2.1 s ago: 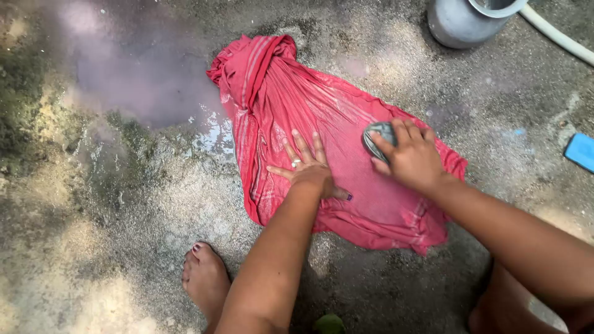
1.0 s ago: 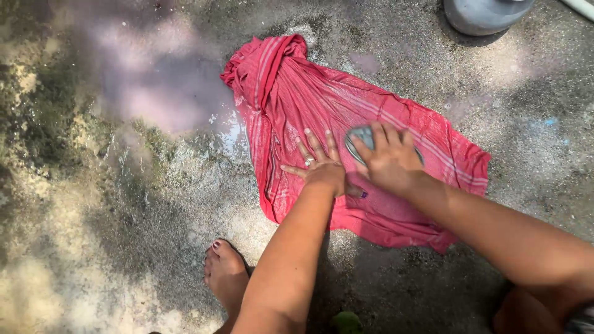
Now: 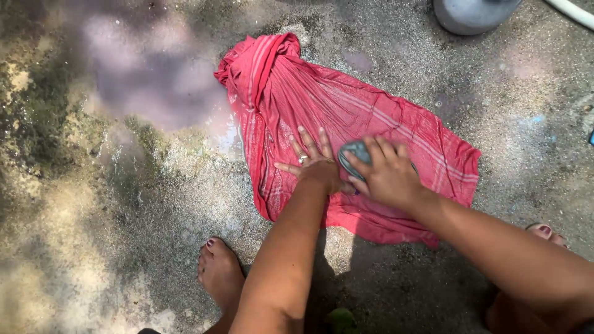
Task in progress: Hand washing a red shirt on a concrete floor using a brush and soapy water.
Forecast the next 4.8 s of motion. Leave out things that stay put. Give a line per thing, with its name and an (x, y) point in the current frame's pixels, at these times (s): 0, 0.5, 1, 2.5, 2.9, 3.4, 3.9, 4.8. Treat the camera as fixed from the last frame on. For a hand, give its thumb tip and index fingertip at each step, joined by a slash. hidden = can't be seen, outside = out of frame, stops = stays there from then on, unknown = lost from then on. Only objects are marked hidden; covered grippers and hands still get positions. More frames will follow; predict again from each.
red shirt: (342, 144) (342, 143) (343, 141) (337, 146) (339, 140) (350, 139) (366, 133) (362, 152)
gray oval scrub brush with green bristles: (376, 163) (369, 168) (372, 165) (429, 178) (429, 178) (420, 184) (376, 182) (362, 152)
left hand: (354, 193)/(319, 128) (355, 192)/(320, 129) (359, 190)/(323, 127) (302, 130)/(280, 130) (295, 130)/(288, 128) (319, 173)/(315, 172) (341, 182)/(310, 127) (347, 193)/(309, 133)
right hand: (353, 184)/(345, 155) (348, 180)/(344, 152) (352, 180)/(344, 152) (451, 121)/(438, 101) (487, 105)/(483, 96) (372, 147)/(360, 105) (340, 179)/(336, 145) (347, 165)/(337, 131)

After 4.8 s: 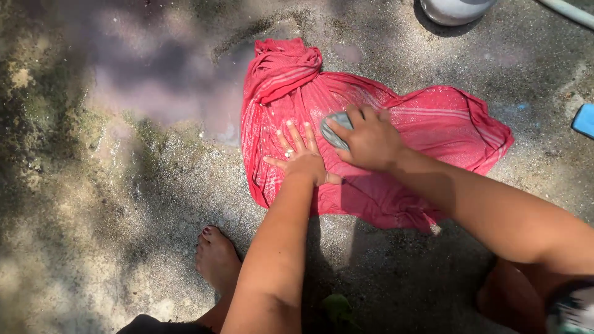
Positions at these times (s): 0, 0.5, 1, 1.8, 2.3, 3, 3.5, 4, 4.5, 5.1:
red shirt: (357, 141) (353, 131) (352, 134) (361, 139) (362, 136) (367, 148) (377, 145) (360, 103) (361, 107) (353, 114)
gray oval scrub brush with green bristles: (355, 135) (356, 151) (348, 140) (323, 99) (337, 97) (340, 94) stops
left hand: (343, 183)/(304, 123) (342, 178)/(304, 117) (344, 177)/(306, 116) (343, 179)/(308, 119) (346, 179)/(308, 117) (299, 58)/(289, 54) (318, 61)/(273, 52) outside (301, 49)/(266, 38) (334, 142)/(318, 128)
right hand: (342, 154)/(332, 120) (347, 162)/(339, 129) (353, 160)/(339, 127) (327, 110)/(327, 77) (326, 116)/(329, 82) (320, 85)/(328, 69) (315, 70)/(298, 55) outside (387, 51)/(406, 35) (455, 112)/(453, 111)

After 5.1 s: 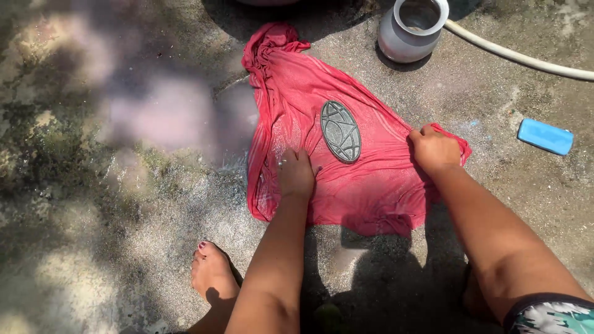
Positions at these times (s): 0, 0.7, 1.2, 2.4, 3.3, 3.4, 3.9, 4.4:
red shirt: (334, 144) (338, 145) (338, 136) (332, 157) stops
gray oval scrub brush with green bristles: (341, 132) (339, 132) (358, 168) (359, 169) (366, 160) (361, 152) (325, 128) (325, 128)
left hand: (319, 168)/(304, 157) (314, 171)/(314, 167) (319, 203)/(317, 195) (336, 191)/(297, 137) (336, 175)/(298, 140) (338, 178)/(300, 142) (336, 175)/(298, 141) (290, 147)/(282, 148)
right hand: (417, 139)/(416, 139) (325, 152)/(329, 107) (357, 189)/(329, 158) (335, 185)/(330, 161) (342, 175)/(334, 149) (341, 175)/(336, 150) (360, 106)/(361, 96) (381, 109)/(385, 107)

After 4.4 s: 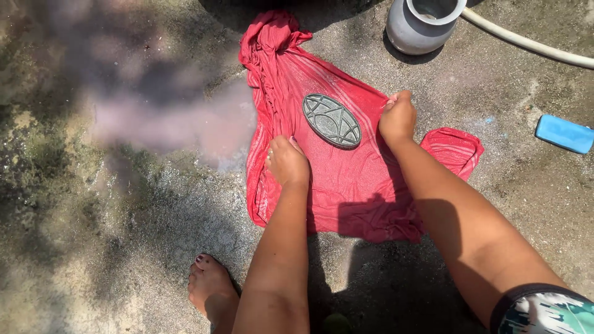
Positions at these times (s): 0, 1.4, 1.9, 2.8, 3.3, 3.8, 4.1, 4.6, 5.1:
red shirt: (339, 148) (330, 143) (327, 148) (326, 153) (327, 156) (326, 160) (331, 161) stops
gray oval scrub brush with green bristles: (331, 121) (351, 162) (339, 137) (325, 119) (332, 117) (338, 124) (356, 163) (340, 149) (335, 145)
left hand: (294, 140)/(286, 142) (326, 199)/(288, 146) (333, 195)/(295, 142) (334, 190)/(297, 135) (338, 187)/(295, 137) (334, 189)/(293, 139) (338, 193)/(298, 142) (336, 193)/(299, 137) (338, 187)/(300, 140)
right hand: (392, 100)/(395, 98) (332, 174)/(334, 146) (324, 153)/(319, 129) (308, 133)/(311, 113) (323, 135)/(317, 111) (327, 140)/(324, 117) (341, 183)/(333, 159) (325, 170)/(321, 142) (318, 164)/(316, 138)

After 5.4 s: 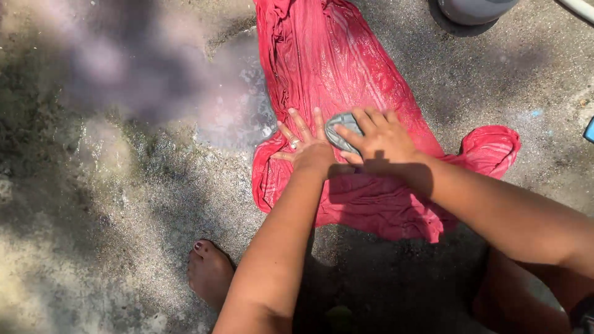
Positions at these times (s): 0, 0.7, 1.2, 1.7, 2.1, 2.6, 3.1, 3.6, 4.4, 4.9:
red shirt: (351, 135) (358, 131) (357, 131) (357, 109) (353, 116) (348, 103) (349, 109) (352, 130) (349, 125) (362, 124)
gray oval scrub brush with green bristles: (362, 135) (350, 79) (356, 73) (351, 60) (351, 60) (351, 60) (376, 108) (388, 140) (388, 140) (388, 109)
left hand: (358, 170)/(312, 108) (364, 172)/(318, 106) (363, 171)/(318, 104) (361, 135)/(334, 102) (337, 118)/(328, 114) (370, 155)/(353, 145) (317, 108)/(290, 105) (328, 67)/(292, 61) (279, 22)/(272, 22) (338, 133)/(300, 72)
right hand: (345, 158)/(337, 127) (326, 96)/(327, 66) (334, 91)/(337, 59) (411, 96)/(421, 76) (446, 95)/(452, 91) (476, 135)/(477, 129) (369, 108)/(372, 83) (357, 45)/(368, 22) outside (361, 144)/(364, 87)

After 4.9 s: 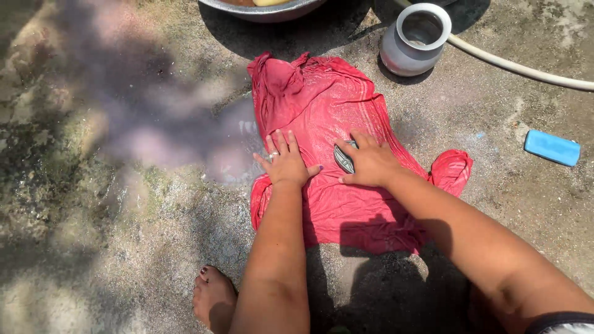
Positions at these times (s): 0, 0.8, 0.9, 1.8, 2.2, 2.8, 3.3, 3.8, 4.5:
gray oval scrub brush with green bristles: (360, 160) (348, 159) (345, 144) (367, 180) (371, 183) (347, 140) (347, 137) (380, 142) (376, 139)
left hand: (322, 171)/(290, 127) (329, 197)/(303, 138) (330, 199)/(304, 138) (328, 198)/(301, 142) (327, 196)/(301, 141) (331, 197)/(306, 143) (331, 197)/(308, 142) (335, 182)/(307, 138) (301, 152)/(299, 152)
right hand: (340, 175)/(336, 134) (323, 167)/(318, 143) (319, 154)/(317, 130) (347, 182)/(339, 159) (352, 189)/(341, 167) (323, 145)/(325, 122) (321, 139)/(324, 117) (360, 124)/(360, 120) (352, 128)/(357, 113)

